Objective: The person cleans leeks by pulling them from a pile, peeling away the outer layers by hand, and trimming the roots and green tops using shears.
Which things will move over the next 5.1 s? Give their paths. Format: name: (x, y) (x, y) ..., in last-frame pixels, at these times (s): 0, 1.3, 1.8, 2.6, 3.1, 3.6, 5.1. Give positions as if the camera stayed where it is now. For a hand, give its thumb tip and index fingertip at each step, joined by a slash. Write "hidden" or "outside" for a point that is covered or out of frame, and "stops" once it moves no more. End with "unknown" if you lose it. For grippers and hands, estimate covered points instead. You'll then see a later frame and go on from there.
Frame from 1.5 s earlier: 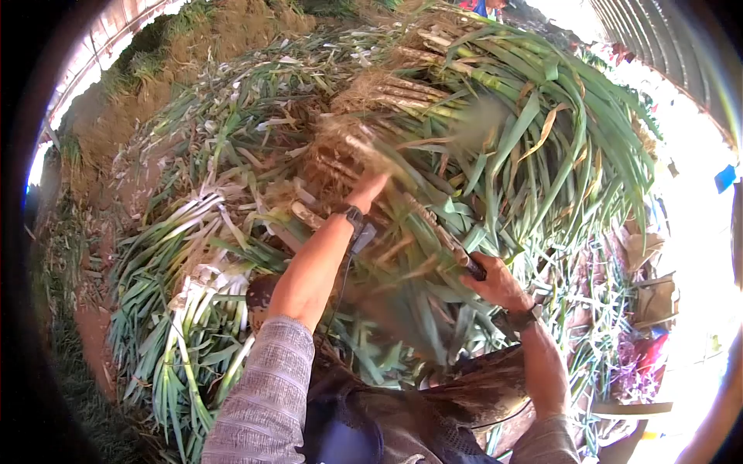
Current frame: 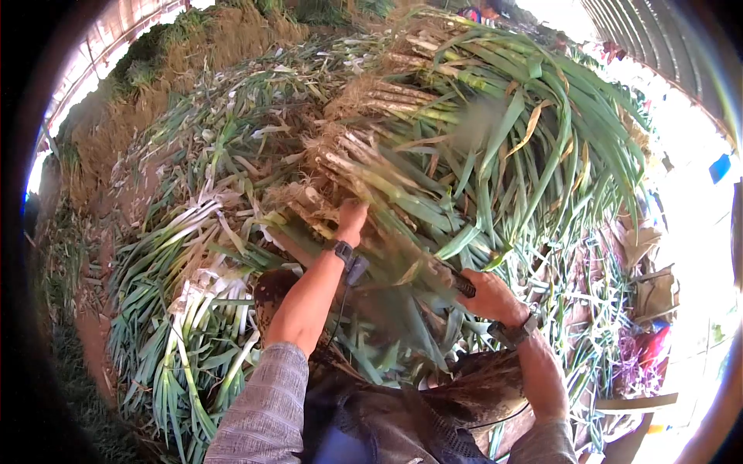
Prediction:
long metal trimming tool with black handle: (441, 270) (439, 300) (426, 294) (408, 265) (413, 270) (423, 279) (420, 260)
thick leek with broad green leaves: (395, 200) (369, 254) (324, 218) (336, 221) (339, 231) (356, 234) (342, 229)
left hand: (368, 198)/(368, 201) (359, 228)/(352, 222) (280, 167)/(277, 170) (311, 170)/(309, 170) (331, 195)/(328, 190) (344, 196)/(350, 192) (321, 179)/(333, 184)
right hand: (460, 293)/(463, 276) (455, 315)/(458, 296) (448, 311)/(450, 294) (432, 291)/(434, 271) (433, 291)/(440, 273) (448, 295)/(452, 277) (443, 283)/(445, 266)

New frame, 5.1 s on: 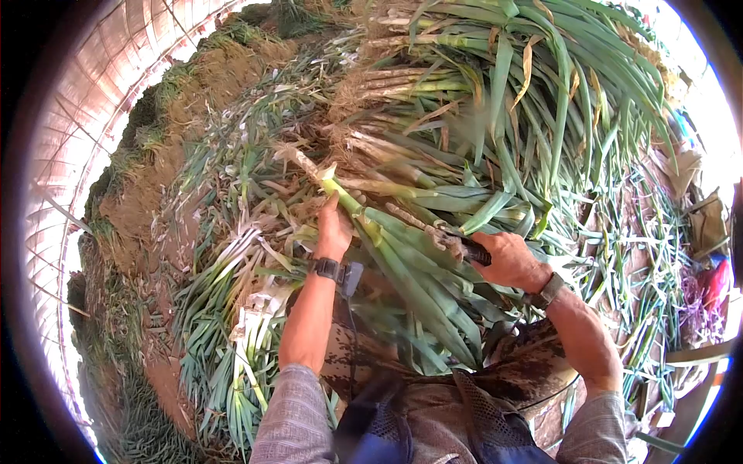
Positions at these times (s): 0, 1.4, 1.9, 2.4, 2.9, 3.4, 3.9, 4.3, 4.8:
long metal trimming tool with black handle: (447, 240) (458, 236) (462, 231) (484, 233) (505, 247) (512, 226) (486, 255) (473, 278) (459, 253)
thick leek with broad green leaves: (367, 226) (285, 164) (238, 163) (238, 163) (238, 163) (238, 163) hidden hidden hidden
leek with long curved white stalk: hidden hidden (407, 192) (418, 192) (391, 207) (408, 211) (375, 233) (406, 242) (397, 252)
left hand: (333, 184)/(347, 185) (251, 122)/(258, 118) (387, 196)/(386, 197) (383, 176)/(385, 179) (344, 185)/(352, 184) (381, 196)/(391, 194) (348, 198)/(363, 200) (395, 207)/(400, 212) (378, 212)/(366, 201)
right hand: (476, 260)/(475, 241) (482, 261)/(482, 240) (483, 255)/(483, 234) (508, 257)/(511, 240) (522, 270)/(521, 248) (526, 257)/(533, 247) (505, 285)/(508, 268) (494, 288)/(499, 276) (483, 270)/(486, 253)

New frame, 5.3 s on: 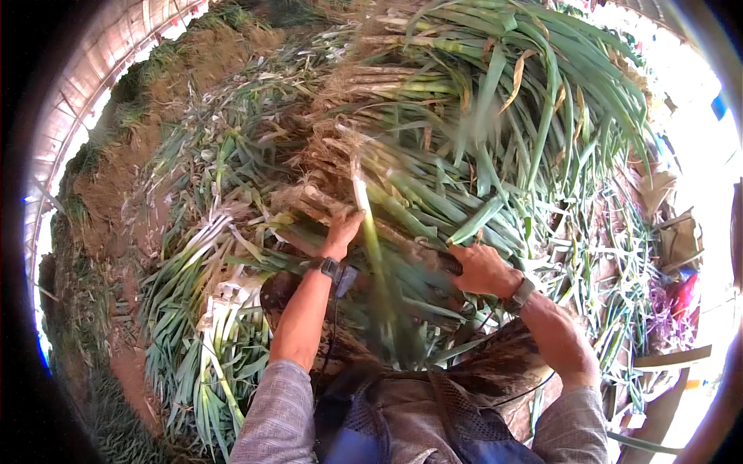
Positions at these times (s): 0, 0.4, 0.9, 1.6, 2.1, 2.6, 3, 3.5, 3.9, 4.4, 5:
long metal trimming tool with black handle: (427, 254) (428, 243) (418, 224) (418, 211) (427, 262) (413, 270) (404, 270) (406, 262) (426, 258) (441, 248) (434, 261)
leek with long curved white stalk: (373, 246) (366, 243) (372, 240) (358, 236) (320, 212) (313, 218) (311, 205) (313, 206) (207, 197) (170, 292) hidden
left hand: (367, 208)/(364, 206) (368, 201)/(365, 199) (359, 193)/(371, 197) (328, 181)/(351, 194) (291, 164)/(307, 177) (277, 168)/(300, 173) (277, 170)/(296, 170) (277, 168)/(301, 171) (160, 145)/(183, 148) (191, 212)/(191, 211) (340, 228)/(345, 230)
right hand: (457, 269)/(454, 248) (449, 262)/(453, 241) (441, 242)/(447, 223) (440, 235)/(445, 218) (453, 274)/(449, 254) (447, 280)/(439, 255) (444, 279)/(430, 250) (441, 274)/(434, 253) (462, 272)/(458, 254) (474, 263)/(470, 253) (466, 275)/(462, 261)

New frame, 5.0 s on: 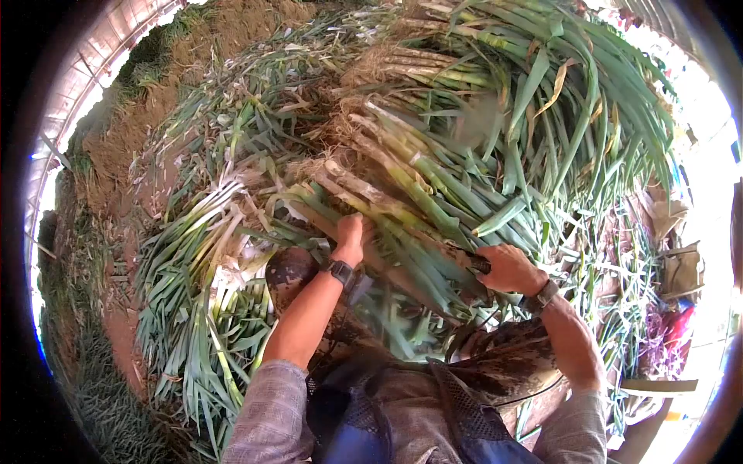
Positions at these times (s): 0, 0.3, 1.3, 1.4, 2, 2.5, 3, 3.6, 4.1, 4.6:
long metal trimming tool with black handle: (454, 253) (454, 245) (441, 262) (450, 253) (414, 239) (370, 215) (402, 226) (431, 252) (431, 195) (437, 209)
leek with bushy roots: (380, 220) (375, 214) (373, 232) (374, 233) (371, 239) (359, 239) (348, 251) (321, 234) (409, 235) (416, 228)
left hand: (359, 207)/(363, 209) (359, 197)/(370, 200) (351, 199)/(374, 197) (349, 201)/(371, 200) (371, 225)/(386, 223) (372, 227)/(385, 225) (353, 221)/(374, 223) (321, 188)/(339, 199) (377, 197)/(397, 218) (370, 200)/(389, 201)
right hand: (484, 271)/(481, 256) (480, 264)/(477, 248) (477, 272)/(471, 256) (479, 275)/(473, 258) (443, 252)/(439, 235) (392, 224)/(393, 210) (426, 238)/(425, 221) (456, 271)/(455, 247) (449, 218)/(456, 194) (462, 232)/(461, 211)

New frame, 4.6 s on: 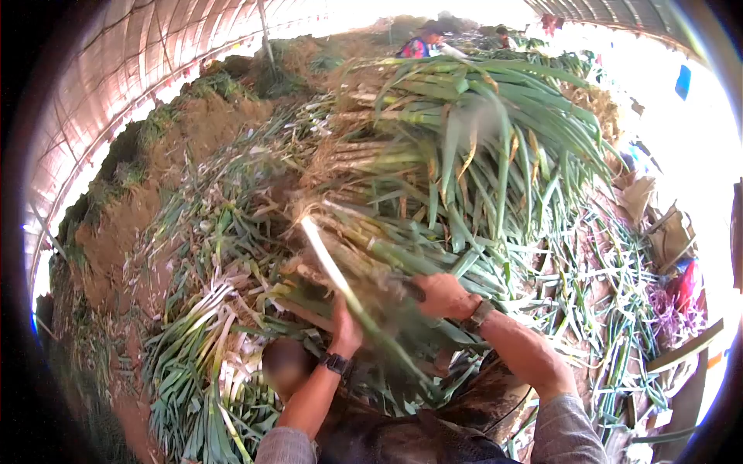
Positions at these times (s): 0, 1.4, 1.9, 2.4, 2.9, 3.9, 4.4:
long metal trimming tool with black handle: (391, 283) (431, 295) (431, 295) (437, 300) (438, 318) (425, 326) (427, 335)
slender leek with loose outer layers: hidden (374, 284) (374, 284) (374, 284) (374, 284) (373, 303) (367, 315)
left hand: (336, 287)/(353, 285) (369, 453)/(377, 448) (371, 443)/(377, 439) (357, 442)/(370, 443) (355, 321)/(361, 321) (378, 311)/(377, 304) (353, 297)/(353, 297)
right hand: (417, 296)/(413, 279) (452, 310)/(449, 295) (451, 309)/(449, 294) (453, 313)/(450, 296) (459, 322)/(460, 311) (449, 332)/(447, 317) (450, 337)/(448, 321)

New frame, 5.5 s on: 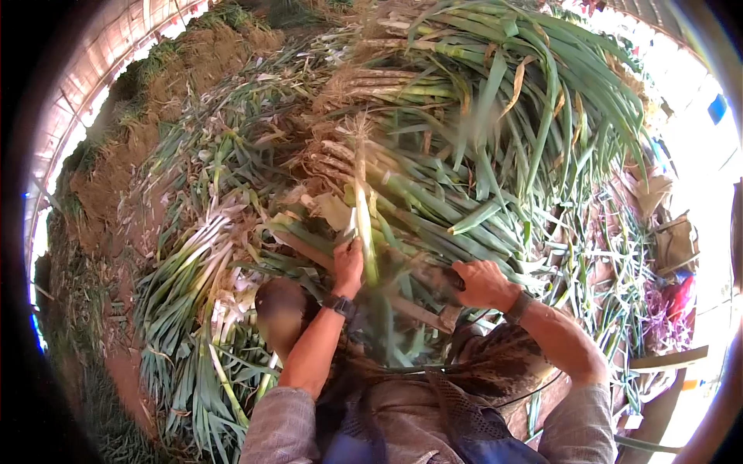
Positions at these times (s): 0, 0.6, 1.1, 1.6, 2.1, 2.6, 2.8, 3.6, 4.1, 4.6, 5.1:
long metal trimming tool with black handle: (430, 271) (425, 267) (425, 238) (429, 221) (432, 221) (430, 226) (430, 218) (433, 227) (426, 236) (427, 216) (427, 216)
slender leek with loose outer layers: (369, 255) (360, 253) (355, 233) (368, 227) (381, 232) (374, 236) (386, 233) (389, 244) (379, 246) (381, 253) (376, 247)
left hand: (358, 233)/(364, 236) (353, 221)/(346, 224) (349, 185)/(354, 177) (359, 176)/(366, 174) (372, 184)/(376, 178) (351, 175)/(360, 176) (372, 187)/(375, 184) (379, 197)/(384, 200) (343, 184)/(358, 183) (357, 181)/(376, 199) (350, 181)/(373, 204)
right hand: (460, 287)/(460, 269) (455, 282)/(458, 265) (448, 259)/(453, 237) (448, 246)/(453, 225) (449, 236)/(456, 218) (450, 246)/(455, 222) (446, 239)/(453, 219) (452, 241)/(456, 225) (449, 253)/(449, 233) (443, 233)/(447, 214) (445, 231)/(450, 212)

